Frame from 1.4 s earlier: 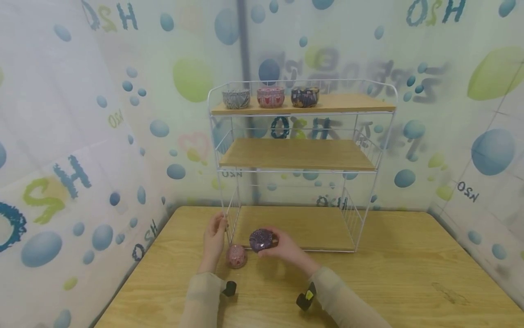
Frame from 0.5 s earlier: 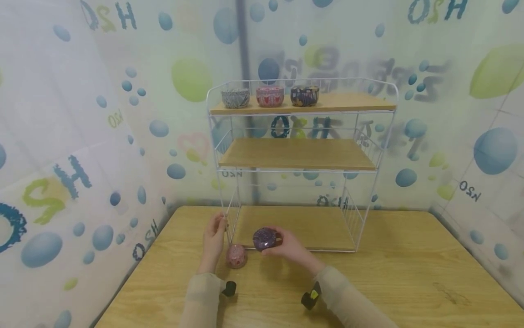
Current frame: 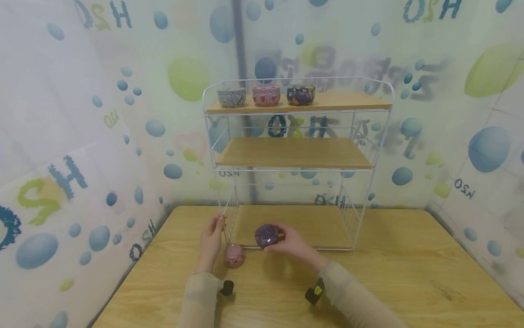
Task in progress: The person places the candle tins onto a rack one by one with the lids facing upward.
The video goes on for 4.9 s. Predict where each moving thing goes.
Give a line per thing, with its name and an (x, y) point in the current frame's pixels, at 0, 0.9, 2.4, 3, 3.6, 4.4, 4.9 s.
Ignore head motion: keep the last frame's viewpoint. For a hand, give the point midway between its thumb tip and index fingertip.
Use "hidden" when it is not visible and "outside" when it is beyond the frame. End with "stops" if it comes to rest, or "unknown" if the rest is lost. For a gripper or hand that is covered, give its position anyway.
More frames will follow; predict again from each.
purple patterned candle tin: (268, 236) (273, 229) (282, 216) (284, 209) (290, 203) (296, 195) (302, 188)
right hand: (262, 238) (267, 231) (276, 218) (278, 211) (284, 204) (290, 196) (296, 189)

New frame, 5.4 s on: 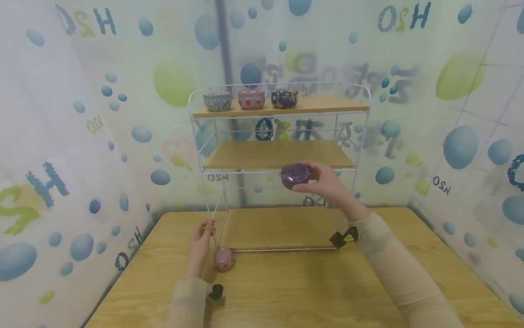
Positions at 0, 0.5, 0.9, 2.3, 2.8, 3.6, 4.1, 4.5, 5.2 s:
purple patterned candle tin: (295, 176) (298, 167) (301, 155) (322, 110) (326, 96) (321, 92) (319, 94) (317, 95) (315, 97)
right hand: (290, 177) (292, 168) (296, 155) (316, 109) (320, 94) (314, 91) (311, 93) (311, 96) (317, 86)

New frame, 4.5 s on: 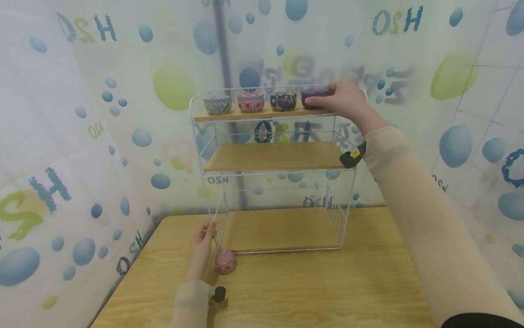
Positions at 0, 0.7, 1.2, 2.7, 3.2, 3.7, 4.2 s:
right hand: (309, 98) (315, 88) (320, 100) (255, 219) (241, 242) (232, 253) (227, 257)

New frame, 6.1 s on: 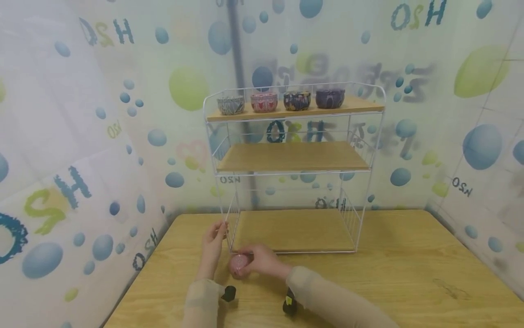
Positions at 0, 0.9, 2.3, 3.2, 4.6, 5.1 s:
pink patterned candle tin: (240, 265) (240, 265) (244, 257) (244, 254) (251, 246) (253, 245)
right hand: (232, 263) (231, 268) (235, 261) (236, 256) (243, 248) (243, 246)

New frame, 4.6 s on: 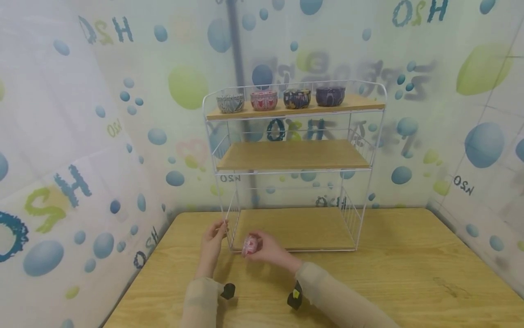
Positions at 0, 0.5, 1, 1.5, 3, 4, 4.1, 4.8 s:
pink patterned candle tin: (251, 245) (253, 243) (252, 242) (253, 239) (269, 230) (287, 225) (288, 226) (301, 220)
right hand: (243, 247) (243, 245) (244, 243) (245, 241) (261, 232) (280, 228) (281, 227) (294, 223)

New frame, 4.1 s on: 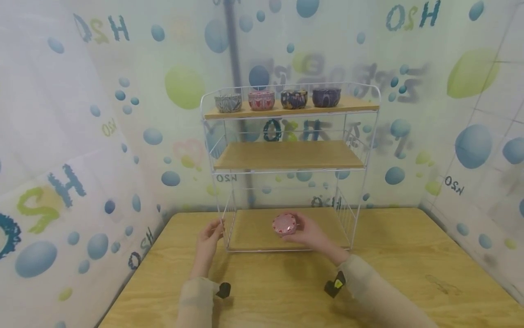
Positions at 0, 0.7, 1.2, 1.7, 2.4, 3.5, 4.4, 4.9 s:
pink patterned candle tin: (285, 225) (297, 220) (305, 214) (314, 204) (324, 191) (345, 163) (357, 133) (363, 120)
right hand: (278, 227) (291, 223) (299, 215) (307, 206) (318, 192) (338, 162) (350, 131) (355, 117)

